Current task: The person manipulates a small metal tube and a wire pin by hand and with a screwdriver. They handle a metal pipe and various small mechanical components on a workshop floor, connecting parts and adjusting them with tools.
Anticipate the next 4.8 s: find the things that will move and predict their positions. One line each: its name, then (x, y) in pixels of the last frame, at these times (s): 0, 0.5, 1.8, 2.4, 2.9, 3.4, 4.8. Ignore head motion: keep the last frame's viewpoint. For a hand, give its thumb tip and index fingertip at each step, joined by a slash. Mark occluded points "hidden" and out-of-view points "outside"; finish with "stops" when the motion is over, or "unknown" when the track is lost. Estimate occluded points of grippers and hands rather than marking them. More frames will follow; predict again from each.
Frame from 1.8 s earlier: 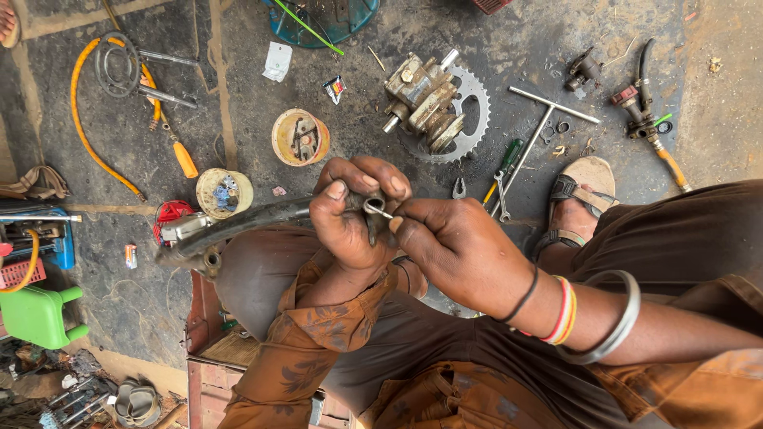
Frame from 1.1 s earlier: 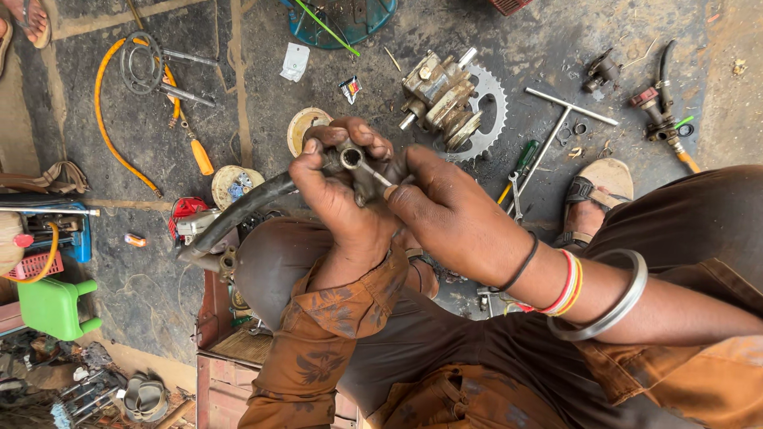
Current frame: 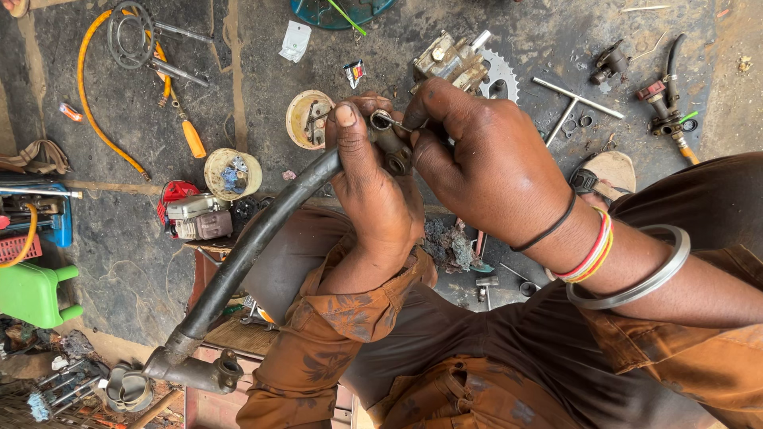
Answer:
black hose with metal end fittings: (260, 236) (247, 219) (267, 233) (259, 167) (295, 99) (298, 118) (379, 267)
thin metal pin: (395, 123) (393, 126) (396, 122) (398, 133) (410, 165) (417, 151) (388, 128)
left hand: (340, 117)/(371, 108) (348, 113)/(381, 106) (352, 113)/(384, 99) (353, 110)/(391, 119) (383, 118)/(412, 146) (377, 107)/(410, 130) (407, 165)/(365, 95)
right hand: (419, 137)/(418, 126) (419, 147)/(420, 136) (421, 141)/(424, 135) (432, 168)/(427, 153) (477, 184)/(450, 173) (449, 193)/(443, 172) (418, 153)/(414, 135)

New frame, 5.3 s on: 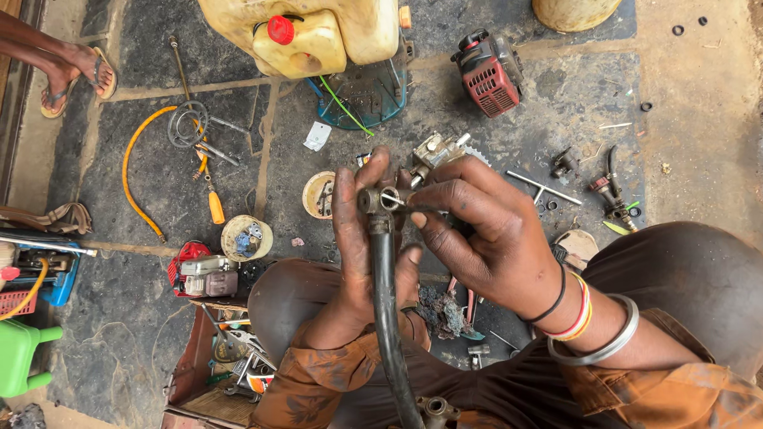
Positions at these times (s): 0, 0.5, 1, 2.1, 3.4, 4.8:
black hose with metal end fittings: (384, 304) (386, 272) (403, 257) (370, 178) (387, 203) (454, 230)
thin metal pin: (395, 200) (384, 174) (378, 169) (366, 165) (401, 191) hidden
left hand: (422, 251)/(338, 171) (350, 172)/(394, 150) (363, 151)/(391, 150) (344, 154)/(368, 149) (316, 164)/(342, 156) (624, 164)/(638, 103)
right hand: (418, 221)/(419, 204) (408, 195)/(408, 177) (399, 182)/(393, 168) (387, 176)/(382, 167) (408, 213)/(411, 191) (448, 241)/(450, 245)

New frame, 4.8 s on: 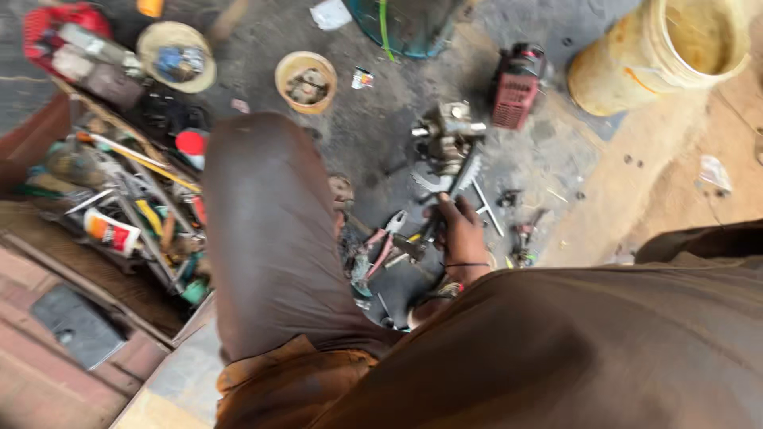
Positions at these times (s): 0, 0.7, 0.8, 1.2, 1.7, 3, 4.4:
black hose with metal end fittings: (454, 191) (483, 192) (486, 189) (457, 177) (465, 237) (473, 205) (471, 172)
thin metal pin: hidden hidden hidden hidden (505, 177) (475, 149) (476, 146)
left hand: (639, 206)/(686, 165) (488, 106)/(484, 102) (488, 115)/(485, 109) (467, 85)/(454, 65) (423, 76)/(481, 110) (432, 77)/(470, 108) (446, 85)/(491, 121)
right hand: (445, 197)/(441, 202) (486, 199)/(474, 199) (486, 201)/(473, 197) (456, 223)/(469, 201) (517, 214)/(520, 179) (491, 179)/(487, 168) (485, 171)/(489, 162)

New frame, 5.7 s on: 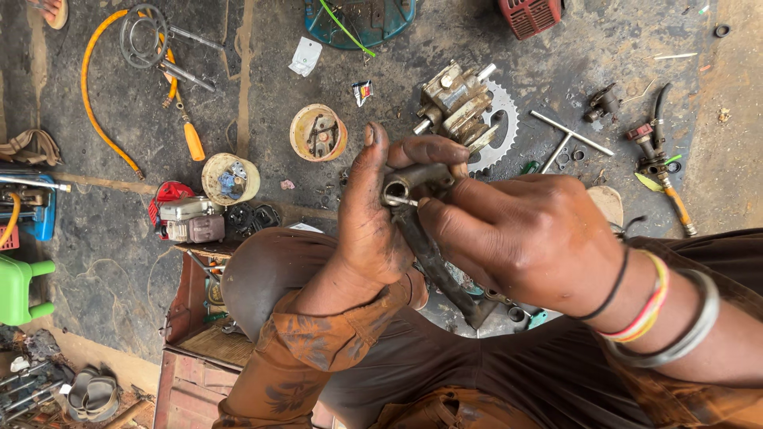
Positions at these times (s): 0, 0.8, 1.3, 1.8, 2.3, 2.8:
black hose with metal end fittings: (429, 256) (425, 189) (412, 178) (396, 183) (397, 186) (441, 254)
thin metal pin: (403, 200) (410, 159) (410, 165) (398, 170) stops
left hand: (363, 128)/(450, 154) (349, 128)/(407, 121) (343, 143)/(401, 123) (347, 143)/(398, 143) (350, 136)/(407, 150) (364, 129)/(421, 160)
right hand: (446, 237)/(437, 216) (444, 183)/(442, 172) (440, 188)/(441, 177) (426, 195)/(426, 187) (419, 205)/(416, 179) (430, 216)/(421, 188)

